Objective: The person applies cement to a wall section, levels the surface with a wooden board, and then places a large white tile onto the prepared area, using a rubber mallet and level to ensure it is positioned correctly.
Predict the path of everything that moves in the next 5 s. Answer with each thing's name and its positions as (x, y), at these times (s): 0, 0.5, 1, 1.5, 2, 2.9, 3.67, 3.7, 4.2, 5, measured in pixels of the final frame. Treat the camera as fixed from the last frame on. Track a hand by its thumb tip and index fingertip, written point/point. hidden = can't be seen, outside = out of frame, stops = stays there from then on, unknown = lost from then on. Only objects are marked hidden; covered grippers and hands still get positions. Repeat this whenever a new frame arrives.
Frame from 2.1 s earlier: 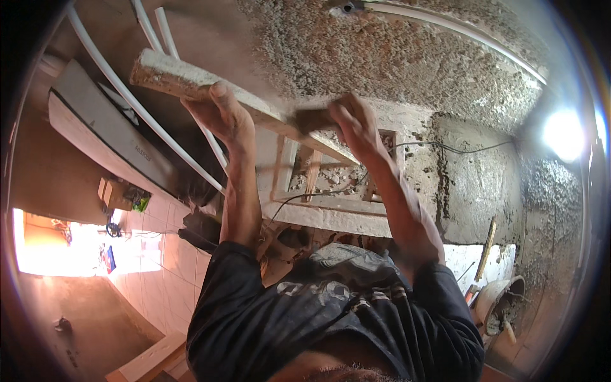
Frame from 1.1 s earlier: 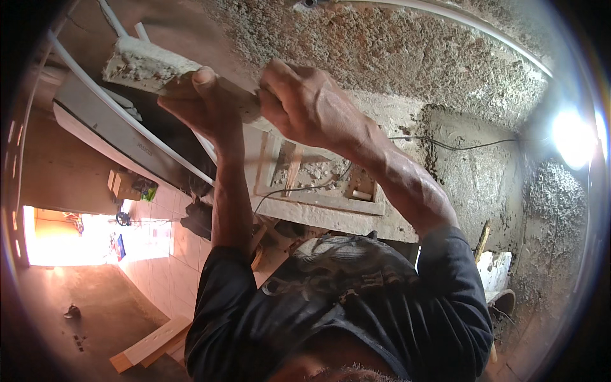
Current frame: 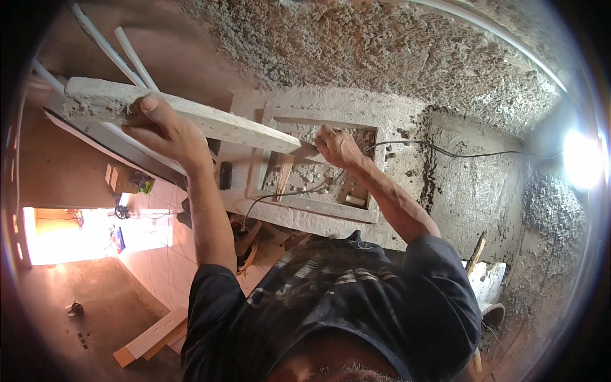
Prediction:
long wooden board: (221, 125) (219, 112) (203, 98) (213, 86) (222, 97) (213, 137) (225, 132) (225, 133) (211, 131) (221, 109)
small metal scraper: (310, 148) (331, 158) (338, 135) (261, 75) (338, 142) (251, 153) (335, 154) (336, 153) (282, 121) (326, 137)
left hand: (148, 98)/(134, 102) (149, 86)/(140, 93) (151, 78)/(151, 75) (154, 74)/(172, 62) (225, 108)/(216, 92) (181, 128)/(144, 133) (143, 146)/(156, 110) (142, 143)/(157, 110) (156, 124)/(141, 118) (171, 94)/(138, 103)
right hand: (324, 142)/(328, 139) (338, 146)/(339, 144) (345, 130)/(344, 131) (281, 65)/(281, 66) (353, 135)/(356, 131) (274, 169)/(265, 155) (342, 152)/(344, 151) (342, 150)/(342, 150) (288, 110)/(290, 112) (329, 127)/(329, 125)

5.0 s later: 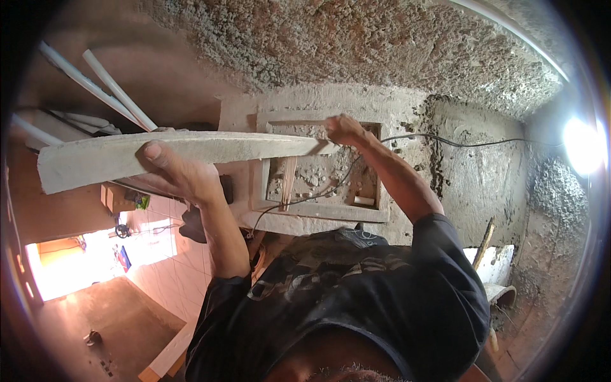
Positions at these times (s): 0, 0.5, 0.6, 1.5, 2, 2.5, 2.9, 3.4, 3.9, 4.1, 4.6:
long wooden board: (212, 147) (202, 153) (203, 153) (349, 128) (205, 120) (199, 194) (201, 187) (204, 182) (202, 200) (209, 204) (210, 202)
small metal scraper: (323, 141) (325, 147) (331, 147) (351, 163) (298, 174) (274, 162) (290, 152) (316, 155) (327, 152) (281, 159) (306, 153)
left hand: (150, 148)/(116, 156) (146, 153)/(122, 160) (149, 159)/(125, 164) (242, 174)/(260, 170) (191, 164)/(183, 87) (142, 210)/(129, 170) (128, 208)/(122, 181) (126, 206)/(122, 180) (131, 239)/(121, 203) (134, 253)/(115, 202) (137, 262)/(107, 210)
right hand: (324, 131)/(325, 128) (333, 135)/(333, 134) (338, 139)/(339, 139) (371, 136)/(367, 129) (286, 151)/(290, 140) (289, 156)/(291, 152) (301, 148)/(303, 144) (316, 143)/(319, 141) (324, 145)/(332, 142) (286, 152)/(292, 147) (304, 150)/(305, 145)

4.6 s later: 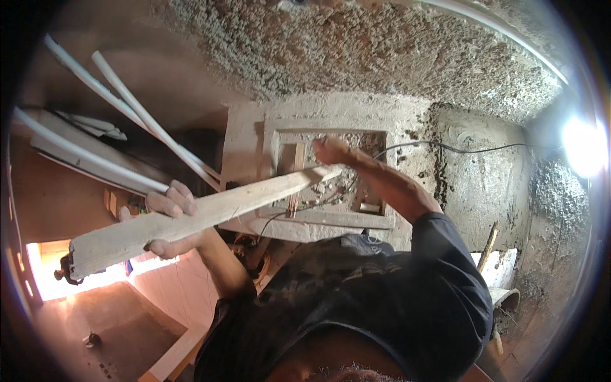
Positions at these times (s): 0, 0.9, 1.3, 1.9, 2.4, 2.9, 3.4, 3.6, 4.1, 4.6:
long wooden board: (224, 205) (233, 203) (224, 207) (228, 208) (224, 203) (226, 206) (270, 205) (341, 210) (455, 257) (468, 215)
small metal scraper: (313, 160) (324, 170) (331, 168) (294, 170) (322, 168) (338, 152) (328, 145) stops
left hand: (148, 263)/(119, 210) (156, 266)/(131, 210) (143, 263)/(124, 207) (139, 275)/(131, 213) (137, 270)/(140, 212) (155, 265)/(142, 197) (134, 190)/(163, 135) (273, 162)/(300, 134) (362, 225)/(362, 223) (369, 214)/(368, 211)
right hand: (311, 157)/(312, 152) (322, 166)/(330, 163) (327, 160)/(331, 157) (299, 164)/(300, 162) (322, 154)/(329, 154) (337, 147)/(339, 143) (298, 230)/(302, 191) (354, 247)/(368, 226) (440, 275)/(451, 272) (461, 223)/(476, 216)

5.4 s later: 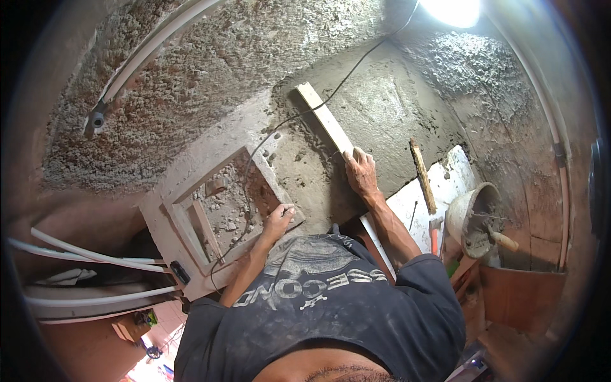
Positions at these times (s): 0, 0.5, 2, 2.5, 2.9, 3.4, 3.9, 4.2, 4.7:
long wooden board: (349, 153) (347, 145) (366, 141) (381, 116) (353, 132) (374, 120) (384, 120) (392, 112) (395, 127)
left hand: (291, 209)/(292, 206) (280, 209)/(282, 207) (268, 202)/(271, 201) (274, 197)/(277, 196) (284, 197)/(287, 196) (279, 197)/(283, 196) (277, 202)/(280, 201) (277, 199)/(280, 198) (272, 198)/(275, 198)
right hand: (350, 168)/(347, 156) (351, 161)/(346, 148) (368, 147)/(367, 136) (377, 131)/(378, 115) (357, 143)/(353, 134) (374, 133)/(371, 118) (379, 129)/(378, 120) (386, 122)/(386, 112) (392, 131)/(393, 118)

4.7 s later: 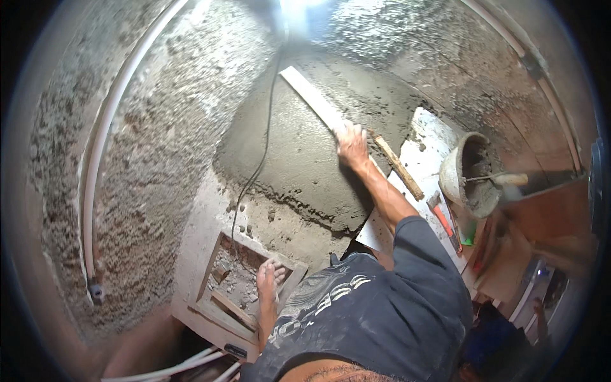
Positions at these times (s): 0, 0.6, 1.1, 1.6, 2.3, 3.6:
long wooden board: (342, 131) (356, 136) (377, 155) stops
short rough wooden stick: (399, 167) (399, 167) (399, 167) (399, 167) (399, 167) (385, 160)
left hand: (269, 265)/(272, 260) (283, 271)/(284, 265) (311, 260)/(313, 255) (328, 268)/(329, 266) (388, 240)/(383, 235) (398, 168)/(400, 167)
right hand: (341, 136)/(335, 122) (336, 117)/(333, 107) (380, 219)/(378, 209) (447, 236)/(449, 230) (501, 227)/(508, 220) (449, 246)/(448, 237)

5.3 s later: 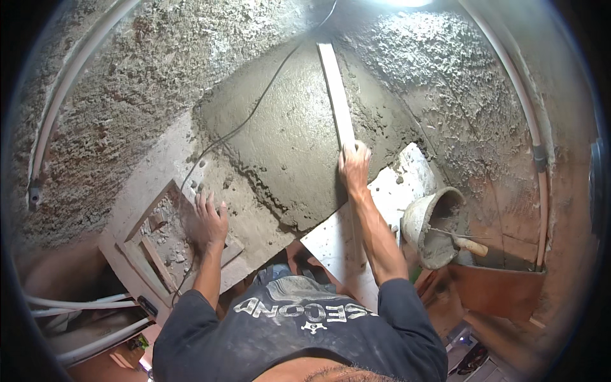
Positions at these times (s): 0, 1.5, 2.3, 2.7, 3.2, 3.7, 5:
long wooden board: (348, 148) (343, 139) (354, 153) (345, 162) (340, 168) (321, 160) (302, 195)
left hand: (221, 206)/(210, 195) (222, 203)/(212, 192) (220, 203)/(211, 193) (219, 201)/(210, 191) (345, 173)/(328, 150) (333, 143)/(325, 131) (317, 197)/(332, 189)
right hand: (343, 157)/(346, 148) (338, 141)/(343, 133) (348, 158)/(353, 148) (339, 169)/(343, 159) (363, 225)/(364, 215) (368, 301)/(370, 295) (357, 309)/(359, 305)

